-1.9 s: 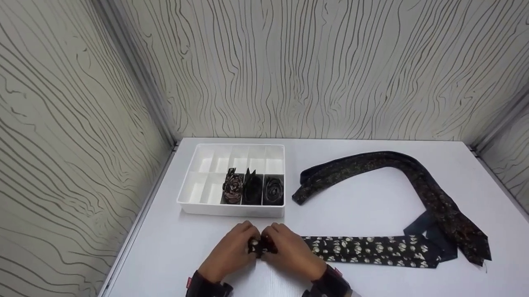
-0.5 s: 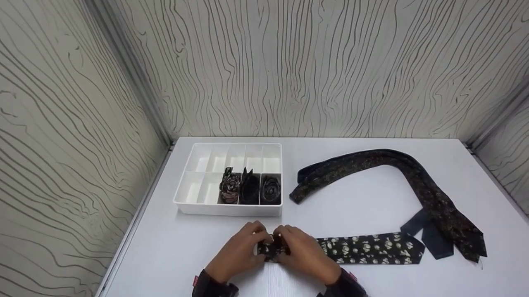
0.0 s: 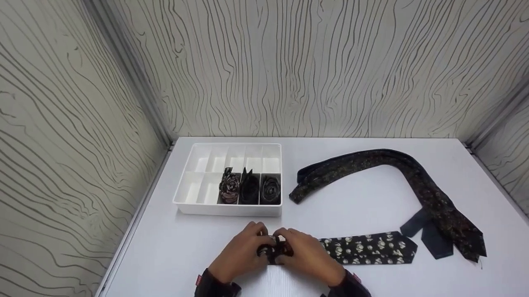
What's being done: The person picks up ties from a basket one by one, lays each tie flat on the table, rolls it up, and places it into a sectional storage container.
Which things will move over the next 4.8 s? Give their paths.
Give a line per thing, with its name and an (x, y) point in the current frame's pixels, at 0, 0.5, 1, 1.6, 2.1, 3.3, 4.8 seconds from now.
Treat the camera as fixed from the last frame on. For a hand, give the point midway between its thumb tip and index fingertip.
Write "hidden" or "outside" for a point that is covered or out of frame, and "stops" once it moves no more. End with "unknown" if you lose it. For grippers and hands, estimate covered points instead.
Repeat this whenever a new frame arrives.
black tie with white floral print: (341, 250) (338, 246) (336, 247) (339, 244) (339, 243) (339, 240) (305, 244)
left hand: (280, 259) (285, 256) (286, 256) (291, 255) (292, 253) (298, 255) (307, 252)
right hand: (281, 255) (285, 251) (285, 255) (293, 249) (296, 251) (300, 254) (310, 249)

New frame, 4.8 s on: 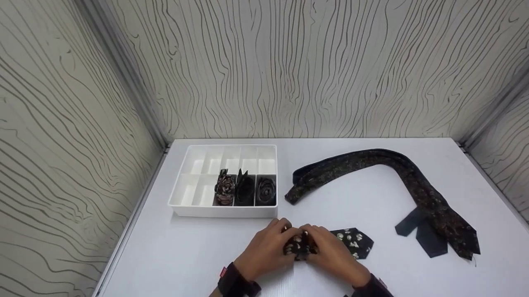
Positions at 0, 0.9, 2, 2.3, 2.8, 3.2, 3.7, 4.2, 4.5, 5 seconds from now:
black tie with white floral print: (301, 245) (301, 244) (305, 244) (308, 243) (312, 243) (314, 245) (311, 233) (304, 233) stops
left hand: (303, 252) (306, 250) (310, 250) (312, 249) (316, 250) (316, 246) (313, 238) stops
right hand: (306, 250) (307, 248) (309, 245) (313, 245) (318, 246) (319, 248) (321, 244) (319, 242) (315, 236) (309, 236)

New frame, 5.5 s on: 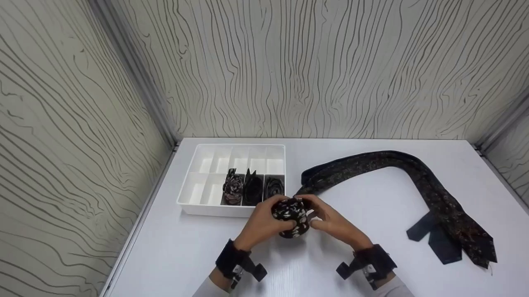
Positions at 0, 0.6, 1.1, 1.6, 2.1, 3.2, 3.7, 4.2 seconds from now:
black tie with white floral print: (292, 215) (251, 160) (240, 150) (238, 152) (240, 154) (240, 160) stops
dark brown patterned tie: (412, 167) (412, 167) (412, 167) (412, 167) (412, 167) (407, 166) (406, 167) (400, 178)
left hand: (299, 217) (258, 167) (246, 154) (244, 158) (247, 162) (246, 167) (282, 200) (300, 232)
right hand: (308, 216) (291, 203) (290, 203) (291, 203) (291, 204) (307, 206) (307, 219) (303, 231)

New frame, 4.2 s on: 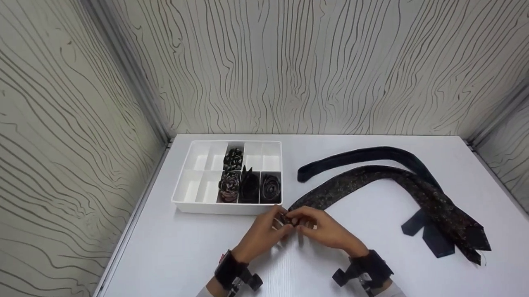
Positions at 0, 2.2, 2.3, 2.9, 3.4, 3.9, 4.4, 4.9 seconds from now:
dark brown patterned tie: (397, 174) (321, 232) (321, 233) (319, 231) (319, 231) (324, 231) (318, 230) (348, 229)
left hand: (297, 229) (194, 222) (191, 222) (187, 224) (195, 226) (203, 224) (214, 224) (223, 230)

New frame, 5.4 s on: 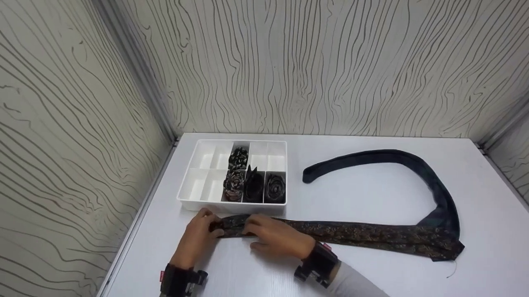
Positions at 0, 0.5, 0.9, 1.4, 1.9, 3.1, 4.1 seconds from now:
dark brown patterned tie: (339, 233) (340, 232) (342, 232) (342, 233) (342, 233) (346, 235) (350, 238)
left hand: (230, 234) (231, 233) (228, 235) (232, 238) (238, 242) (253, 244) (265, 247)
right hand: (255, 248) (238, 247) (241, 239) (242, 241) (241, 240) (253, 242) (268, 244)

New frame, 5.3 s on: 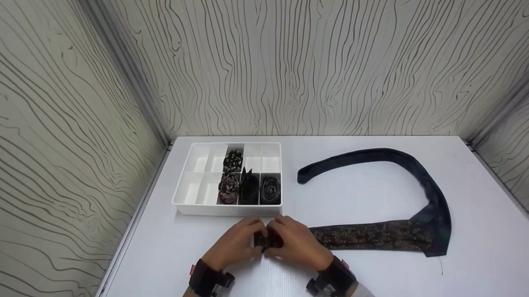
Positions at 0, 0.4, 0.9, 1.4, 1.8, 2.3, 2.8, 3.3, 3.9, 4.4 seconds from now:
left hand: (271, 251) (275, 246) (278, 246) (281, 246) (281, 246) (283, 248) (286, 249) (285, 246) (289, 245) (290, 247)
right hand: (274, 248) (277, 245) (279, 245) (283, 245) (285, 247) (288, 249) stops

